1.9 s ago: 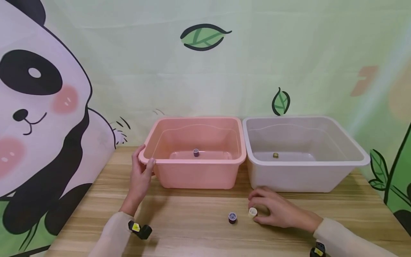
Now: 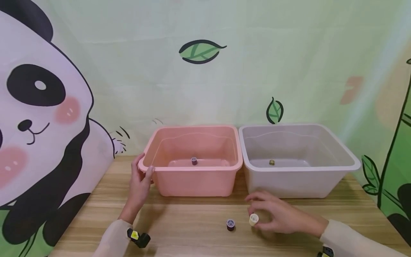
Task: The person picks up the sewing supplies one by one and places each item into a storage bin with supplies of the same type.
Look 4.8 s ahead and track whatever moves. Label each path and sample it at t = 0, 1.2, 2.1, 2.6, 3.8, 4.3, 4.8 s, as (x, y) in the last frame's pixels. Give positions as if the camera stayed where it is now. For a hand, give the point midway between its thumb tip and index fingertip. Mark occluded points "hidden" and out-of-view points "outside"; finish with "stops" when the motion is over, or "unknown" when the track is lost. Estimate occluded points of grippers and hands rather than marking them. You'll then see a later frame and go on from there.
pale yellow thread spool: (254, 219) (249, 216) (248, 194) (245, 171) (225, 146) (217, 138) (209, 136)
right hand: (247, 214) (243, 212) (242, 192) (239, 170) (221, 146) (214, 140) (207, 137)

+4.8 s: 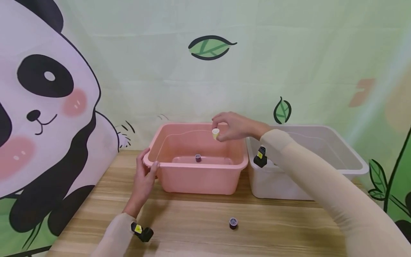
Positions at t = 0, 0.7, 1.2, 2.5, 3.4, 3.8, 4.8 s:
pale yellow thread spool: (216, 133) (206, 132) (207, 131) (215, 162) stops
right hand: (214, 135) (204, 134) (204, 133) (201, 131) (207, 138) (211, 147) (233, 178)

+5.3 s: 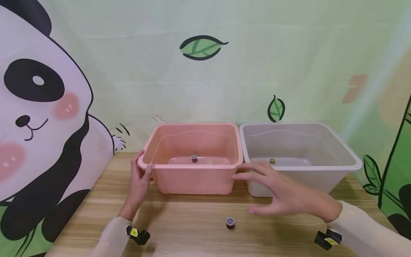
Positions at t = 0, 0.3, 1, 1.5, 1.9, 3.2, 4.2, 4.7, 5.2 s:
right hand: (235, 189) (237, 194) (232, 204) (229, 205) (226, 206) (227, 217) stops

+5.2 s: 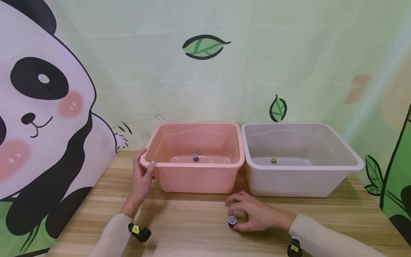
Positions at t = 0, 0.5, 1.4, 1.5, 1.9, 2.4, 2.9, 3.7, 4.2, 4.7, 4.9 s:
dark purple thread spool: (232, 221) (233, 219) (235, 216) (235, 215) (236, 213) (236, 211) (235, 203) (231, 190) (228, 178) (221, 163) (220, 159)
right hand: (227, 216) (228, 214) (231, 211) (231, 211) (231, 209) (232, 206) (231, 200) (228, 188) (225, 177) (219, 162) (217, 158)

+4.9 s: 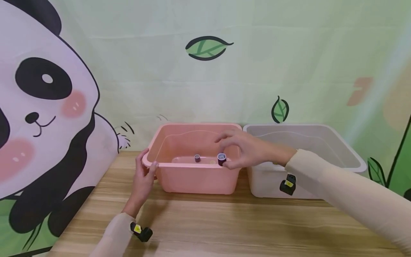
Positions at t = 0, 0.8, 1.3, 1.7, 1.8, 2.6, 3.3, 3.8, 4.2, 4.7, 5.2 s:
dark purple thread spool: (222, 159) (213, 145) (207, 140) (205, 132) (204, 132) (203, 129) (203, 128) (220, 158) stops
right hand: (219, 158) (211, 148) (207, 142) (205, 137) (204, 136) (203, 134) (202, 133) (198, 126) (200, 127) (205, 129) (216, 133)

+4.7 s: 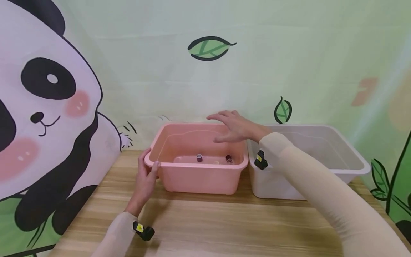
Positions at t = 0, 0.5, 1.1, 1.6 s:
left hand: (157, 151) (154, 153) (158, 155) (164, 160)
right hand: (207, 129) (218, 133) (232, 148) (248, 164)

